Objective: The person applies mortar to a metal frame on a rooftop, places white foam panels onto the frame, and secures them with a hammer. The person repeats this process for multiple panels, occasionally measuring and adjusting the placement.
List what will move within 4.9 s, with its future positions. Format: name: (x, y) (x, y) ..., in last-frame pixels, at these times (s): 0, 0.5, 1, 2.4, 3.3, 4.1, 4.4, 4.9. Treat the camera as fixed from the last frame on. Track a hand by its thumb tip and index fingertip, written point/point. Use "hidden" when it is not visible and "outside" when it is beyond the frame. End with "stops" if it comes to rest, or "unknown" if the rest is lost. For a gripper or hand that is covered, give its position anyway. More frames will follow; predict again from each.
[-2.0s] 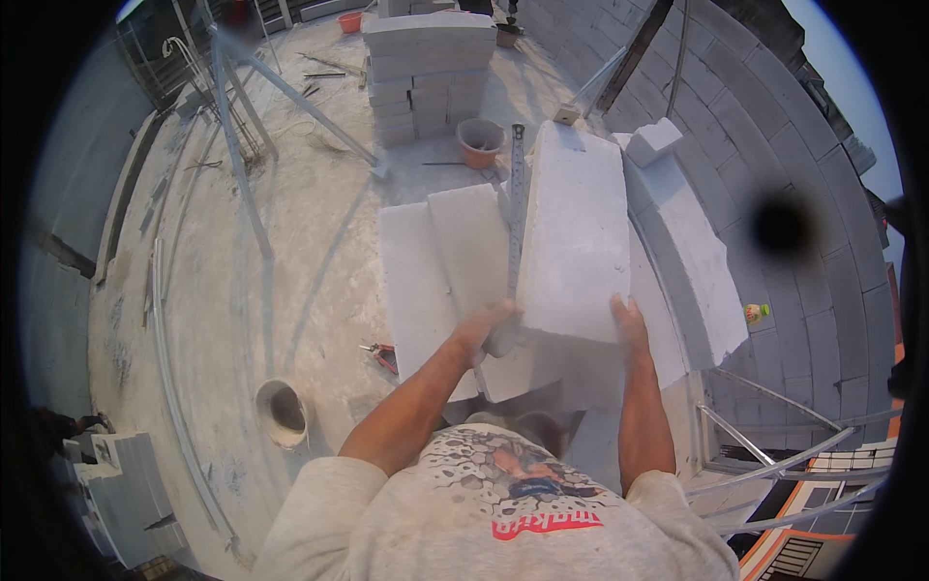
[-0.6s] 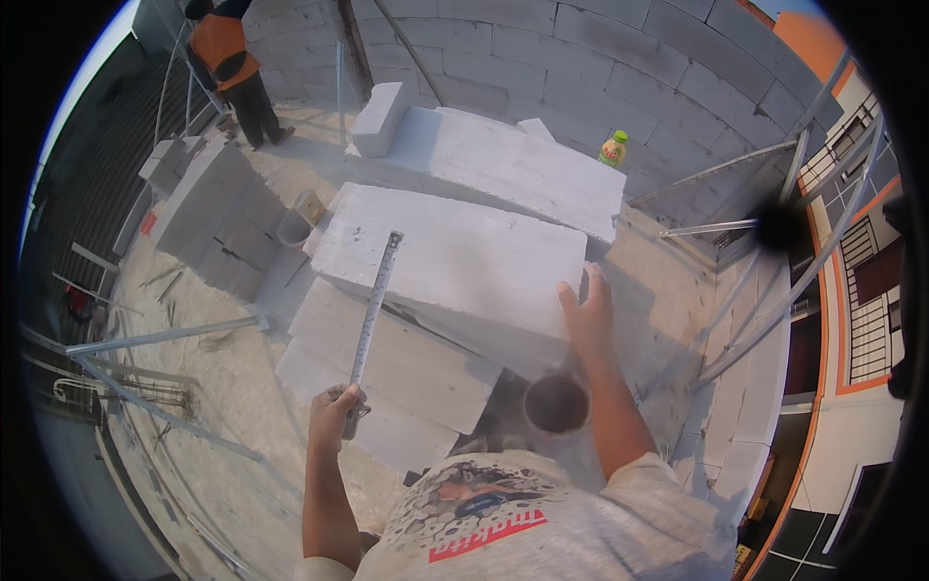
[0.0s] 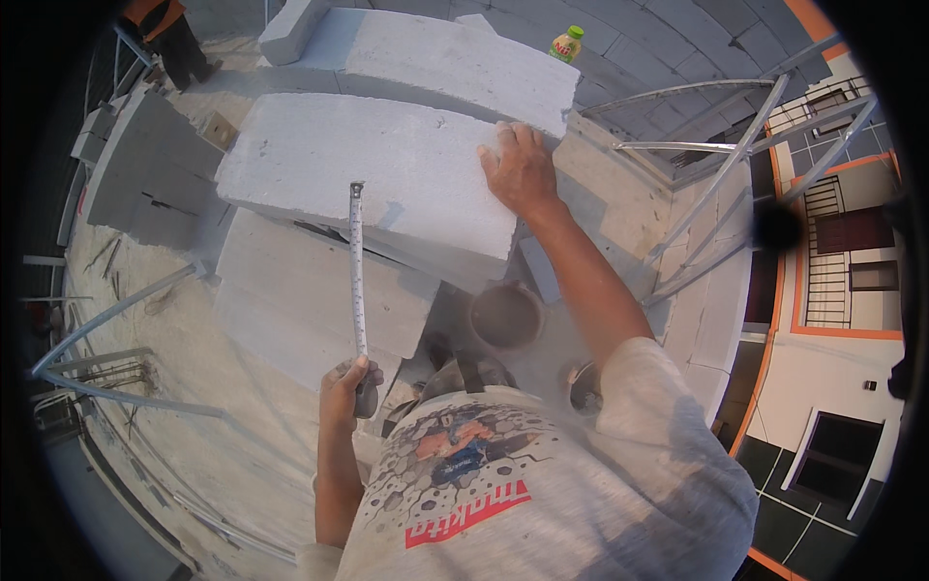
tape measure: (366, 389) (401, 424) (503, 406) (605, 290) (531, 322) (528, 321) (546, 261) (584, 168)
left hand: (363, 358)/(372, 369) (404, 395)/(410, 402) (509, 380)/(509, 386) (571, 277)/(571, 287) (484, 318)/(487, 321) (485, 318)/(489, 322) (506, 259)/(510, 262) (544, 163)/(549, 169)
right hand: (486, 155)/(503, 128) (534, 247)/(541, 207) (544, 222)/(527, 221) (418, 234)/(416, 242) (399, 269)/(398, 278) (404, 265)/(402, 276) (430, 202)/(426, 215) (477, 104)/(474, 108)

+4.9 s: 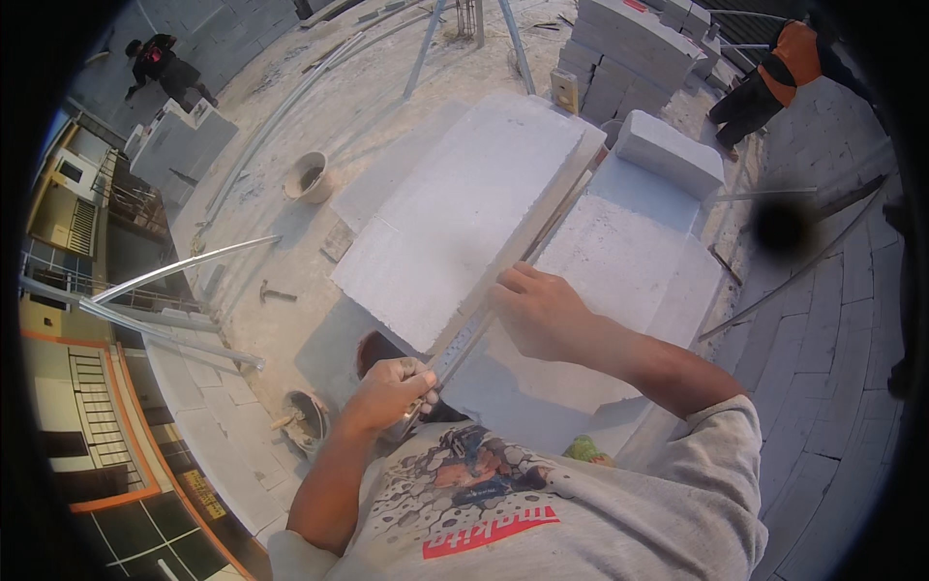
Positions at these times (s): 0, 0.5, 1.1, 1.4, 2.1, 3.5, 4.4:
tape measure: (408, 407) (497, 338) (534, 370) stops
wooden-handled trowel: (292, 421) (292, 421) (292, 421) (292, 421) (292, 421) (353, 309) (325, 403)
left hand: (433, 373)/(433, 383) (528, 320)/(514, 321) (407, 304)/(404, 304) (313, 365)/(318, 362) (270, 457)/(264, 459) (240, 326)/(246, 322) (304, 135)/(303, 140)
right hand: (507, 314)/(496, 304) (622, 241)/(629, 214) (632, 294)/(639, 276) (448, 265)/(458, 247) (326, 364)/(334, 356) (266, 282)/(274, 283) (267, 345)/(268, 352)

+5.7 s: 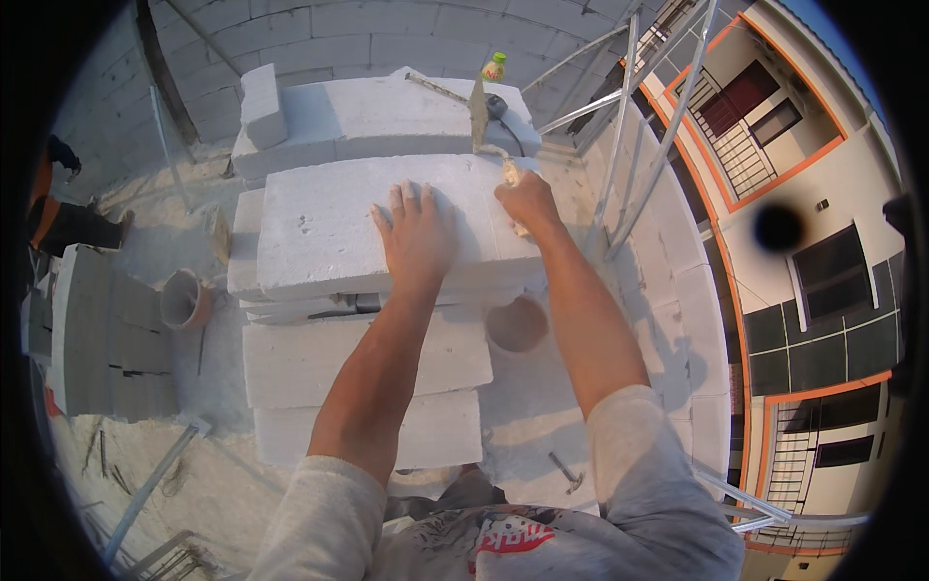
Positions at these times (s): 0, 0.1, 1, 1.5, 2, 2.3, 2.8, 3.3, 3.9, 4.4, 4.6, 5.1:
wooden-handled trowel: (486, 142) (482, 144) (487, 158) (489, 187) (496, 225) (541, 359) (475, 147) (479, 166) (532, 344) (481, 143) (479, 144) (492, 235)
right hand: (499, 193)/(516, 187) (500, 194)/(516, 187) (512, 214)/(522, 203) (521, 249)/(535, 237) (527, 289)/(542, 277) (556, 403)/(574, 388) (506, 200)/(522, 191) (512, 226)/(526, 212) (545, 391)/(564, 382) (508, 195)/(523, 188) (505, 193)/(520, 189) (526, 290)/(543, 280)

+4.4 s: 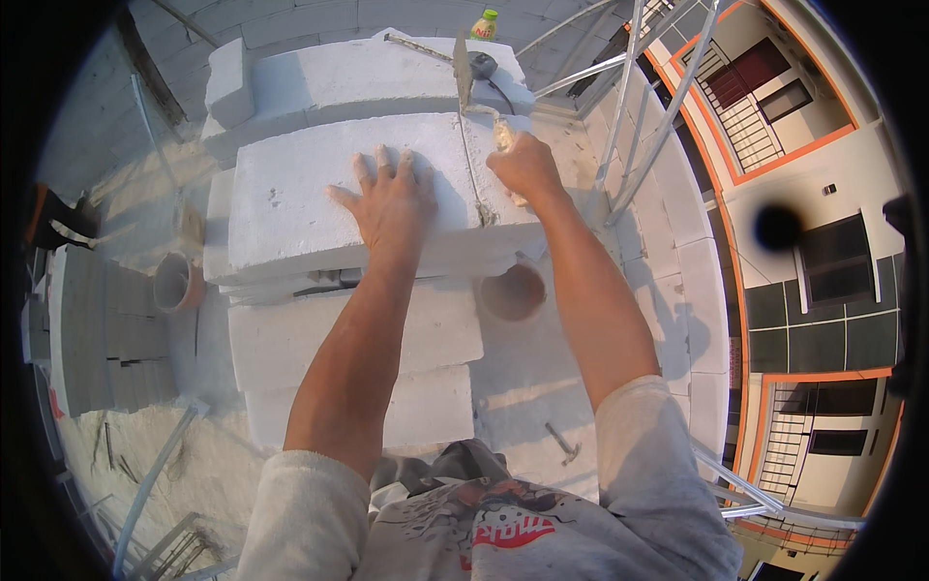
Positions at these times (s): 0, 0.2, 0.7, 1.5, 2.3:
white lightweight block: (385, 192) (385, 192) (385, 192) (434, 200) (377, 214)
wooden-handled trowel: (472, 105) (470, 106) (486, 208) hidden hidden
left hand: (422, 174)/(403, 154) (421, 175)/(405, 154) (424, 175)/(405, 156) (397, 176)/(374, 158) (301, 222)/(254, 271)
right hand: (497, 161)/(515, 153) (494, 159)/(511, 154) (516, 265)/(535, 254) (559, 402)/(555, 405) (589, 315)/(591, 315)

